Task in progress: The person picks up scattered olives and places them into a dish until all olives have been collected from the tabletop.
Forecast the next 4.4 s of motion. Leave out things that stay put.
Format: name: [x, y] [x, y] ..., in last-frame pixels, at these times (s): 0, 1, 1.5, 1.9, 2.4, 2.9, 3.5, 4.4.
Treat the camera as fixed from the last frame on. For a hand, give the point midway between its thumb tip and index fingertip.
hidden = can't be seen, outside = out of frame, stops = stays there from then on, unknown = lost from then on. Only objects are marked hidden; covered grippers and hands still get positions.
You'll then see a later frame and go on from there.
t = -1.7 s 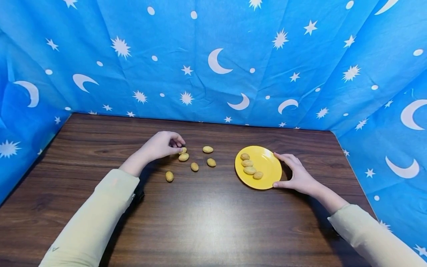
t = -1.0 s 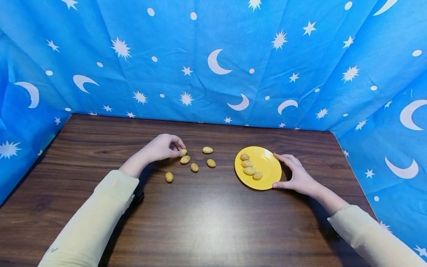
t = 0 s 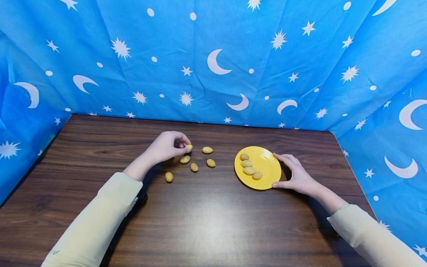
yellow-green olive: [189, 148] [217, 152] [233, 157] [245, 163] [258, 165] [264, 170] [266, 176] [265, 175]
left hand: [182, 147] [209, 152] [225, 157] [236, 162] [249, 165] [256, 170] [255, 172] [241, 159]

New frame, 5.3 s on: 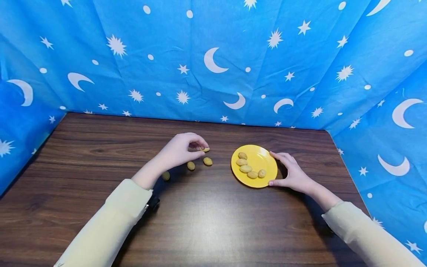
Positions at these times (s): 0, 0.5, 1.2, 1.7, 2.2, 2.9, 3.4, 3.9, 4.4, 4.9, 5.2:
yellow-green olive: [166, 176] [166, 176] [166, 176] [166, 175] [166, 176] [173, 171] [185, 166] [204, 162] [222, 161] [238, 162] [246, 162]
left hand: [197, 150] [173, 155] [161, 168] [161, 173] [161, 176] [168, 171] [178, 165] [197, 162] [215, 161] [231, 162] [240, 162]

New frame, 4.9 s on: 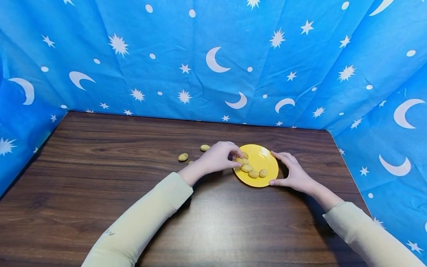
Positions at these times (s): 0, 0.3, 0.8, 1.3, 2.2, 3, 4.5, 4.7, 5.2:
yellow-green olive: [239, 162] [248, 162] [257, 163] stops
left hand: [232, 161] [241, 162] [249, 164] [250, 166] [242, 158] [221, 145] [198, 145] stops

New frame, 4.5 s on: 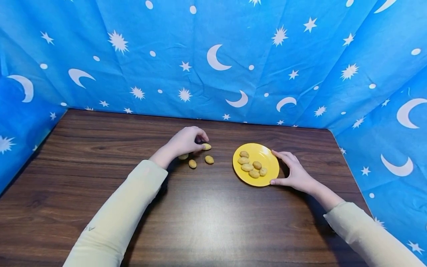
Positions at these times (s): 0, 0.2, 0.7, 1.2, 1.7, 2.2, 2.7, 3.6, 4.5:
yellow-green olive: [206, 147] [206, 147] [206, 146] [212, 144] [221, 144] [235, 147] [247, 152] [253, 157] [254, 160]
left hand: [198, 144] [199, 145] [199, 146] [205, 144] [214, 144] [228, 147] [239, 152] [246, 157] [237, 150]

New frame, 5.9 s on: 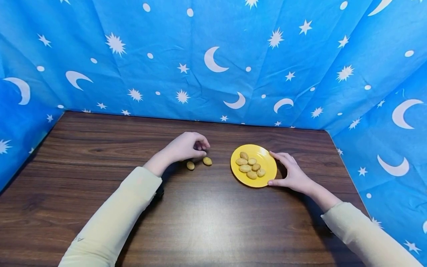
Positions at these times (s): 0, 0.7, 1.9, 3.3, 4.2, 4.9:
yellow-green olive: [207, 161] [207, 161] [208, 161] [234, 155] [250, 152] [251, 154]
left hand: [199, 150] [199, 157] [200, 161] [225, 154] [241, 151] [242, 154]

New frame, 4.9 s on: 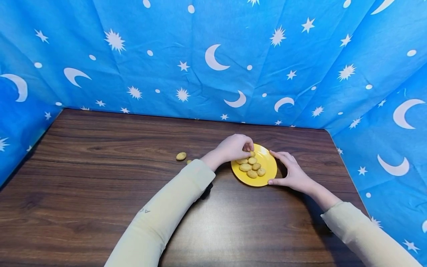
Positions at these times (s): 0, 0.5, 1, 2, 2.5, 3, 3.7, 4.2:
left hand: [242, 153] [239, 151] [230, 149] [206, 151] [194, 152] [187, 159] [184, 162] [185, 164]

